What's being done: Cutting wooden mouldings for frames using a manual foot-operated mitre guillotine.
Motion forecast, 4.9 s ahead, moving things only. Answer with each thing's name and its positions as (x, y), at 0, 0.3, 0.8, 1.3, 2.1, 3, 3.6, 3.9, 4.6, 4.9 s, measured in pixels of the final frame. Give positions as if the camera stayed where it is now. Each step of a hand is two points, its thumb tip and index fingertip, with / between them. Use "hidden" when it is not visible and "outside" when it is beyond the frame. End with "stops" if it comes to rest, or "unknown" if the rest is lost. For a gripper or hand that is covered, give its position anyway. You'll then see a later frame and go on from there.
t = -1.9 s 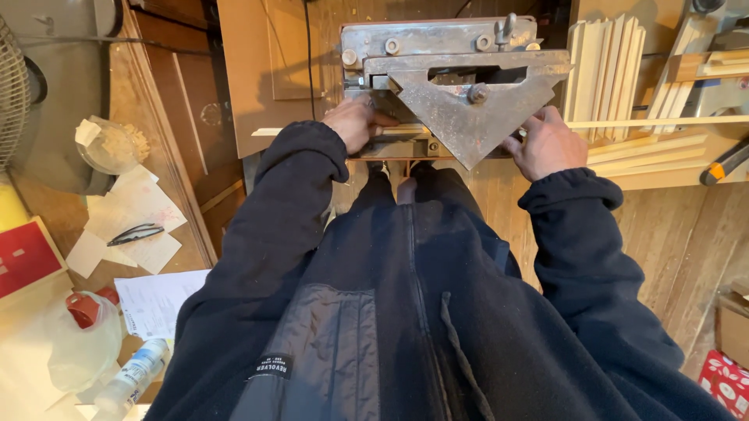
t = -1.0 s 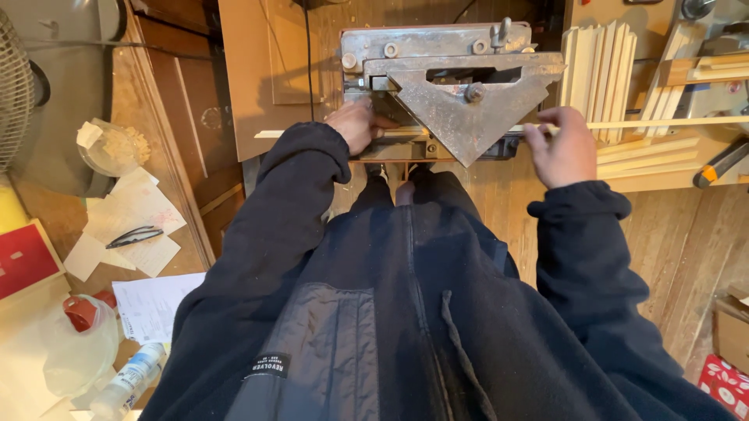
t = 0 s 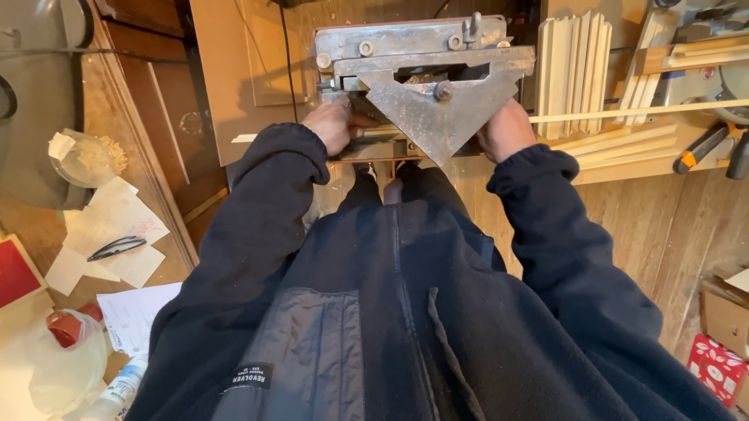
long pale wooden moulding strip: (544, 118) (541, 120) (541, 118) (538, 117) (539, 117) (527, 109) stops
right hand: (473, 111)/(470, 92) (467, 114)/(462, 95) (470, 126)/(466, 111) (466, 131)/(464, 118) (464, 131)/(461, 108) (458, 114)/(464, 104) (466, 123)/(464, 106) (460, 130)/(462, 118) stops

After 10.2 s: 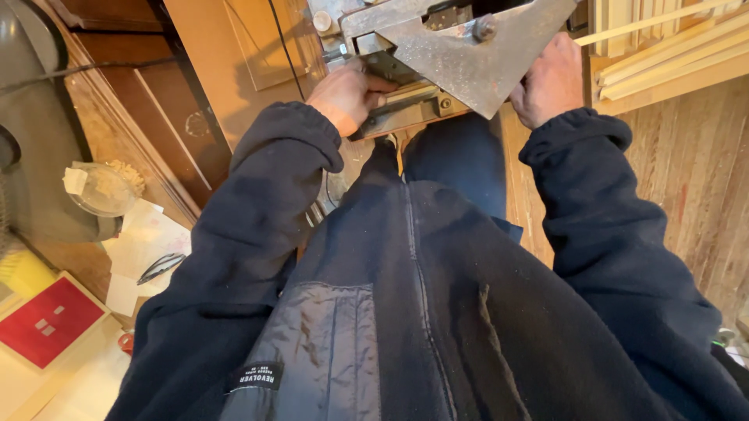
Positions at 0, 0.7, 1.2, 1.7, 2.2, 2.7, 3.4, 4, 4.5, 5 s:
long pale wooden moulding strip: (588, 40) (603, 35) (623, 27) (595, 51) (596, 47) (592, 48) (594, 47) (590, 46) (599, 50) (601, 54)
left hand: (380, 100)/(389, 85) (379, 98)/(388, 83) (384, 91)/(396, 79) (407, 99)/(429, 78) (401, 90)/(428, 63) (401, 79)/(418, 58) (398, 76)/(416, 59) (380, 64)/(388, 44) (390, 86)/(428, 68) (392, 101)/(405, 90)
right hand: (510, 74)/(504, 55) (499, 86)/(512, 67) (500, 87)/(509, 68) (505, 75)/(508, 54) (504, 82)/(509, 64) (504, 84)/(509, 68) (506, 84)/(511, 67) (505, 85)/(513, 68) (509, 85)/(512, 68) (514, 82)/(515, 58)

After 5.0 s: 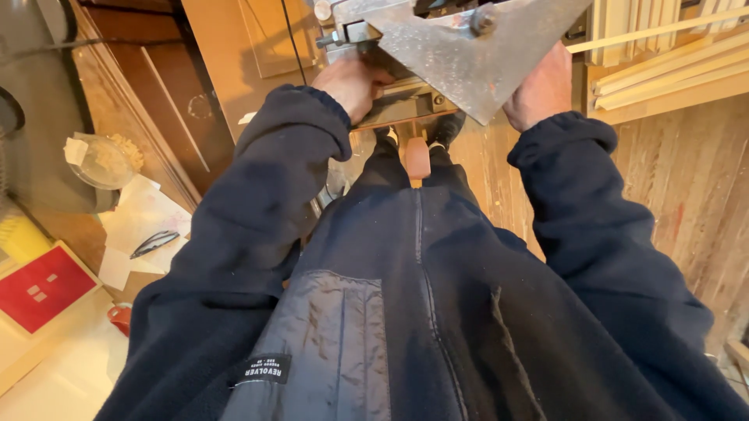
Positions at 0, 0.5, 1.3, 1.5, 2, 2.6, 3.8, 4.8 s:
long pale wooden moulding strip: (579, 47) (592, 47) (580, 48) (582, 47) (582, 45) (583, 41) (593, 38) (590, 40)
right hand: (494, 73)/(494, 48) (497, 75)/(503, 51) (500, 76)/(503, 54) (509, 80)/(503, 65) (507, 80)/(504, 64) (505, 77)/(504, 59) (503, 77)/(509, 62) (501, 81)/(511, 65)

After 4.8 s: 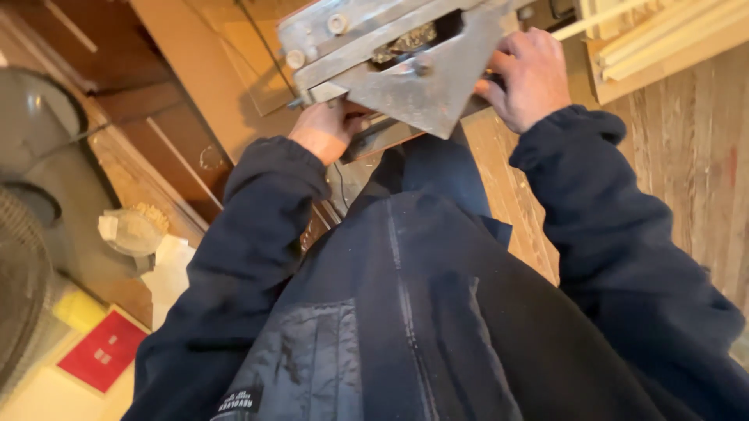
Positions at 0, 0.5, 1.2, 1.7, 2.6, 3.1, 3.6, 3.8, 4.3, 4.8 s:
long pale wooden moulding strip: (566, 32) (561, 39) (561, 39) (560, 38) (556, 37) (564, 43) (562, 46) (564, 40) (594, 45) (635, 40)
right hand: (481, 86)/(488, 69) (480, 87)/(482, 67) (481, 88)/(482, 74) (479, 87)/(482, 73) (481, 84)/(479, 71) (483, 89)/(481, 65) (479, 83)/(477, 58) (479, 82)/(479, 53) (499, 86)/(493, 71) (524, 66)/(532, 62)

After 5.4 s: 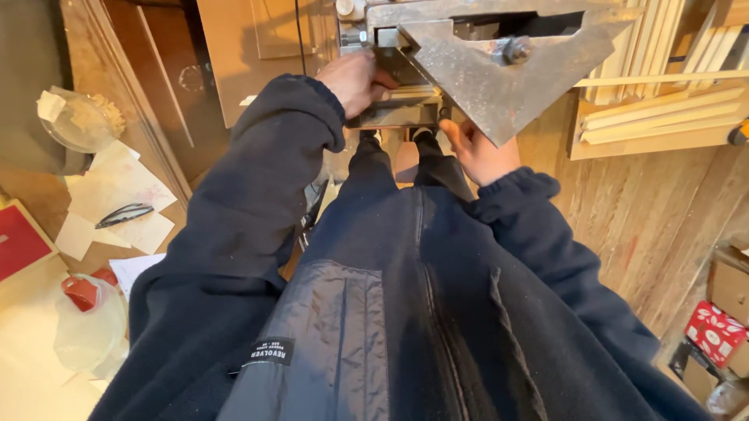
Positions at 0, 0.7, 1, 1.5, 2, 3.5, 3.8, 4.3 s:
long pale wooden moulding strip: (588, 82) (590, 79) (590, 79) (594, 75) (590, 77) (444, 111) (451, 109) (482, 92)
left hand: (382, 93)/(390, 84) (384, 94)/(388, 80) (384, 94)/(386, 79) (381, 93)/(387, 83) (381, 91)/(387, 83) (264, 100)/(256, 88) (271, 99)/(265, 90) (164, 126)/(169, 111)
right hand: (445, 128)/(458, 125) (433, 101)/(438, 105) (433, 102)/(437, 103) (415, 151)/(429, 122) (384, 134)/(411, 78) (395, 133)/(412, 84) (393, 133)/(410, 82) (396, 123)/(415, 73)

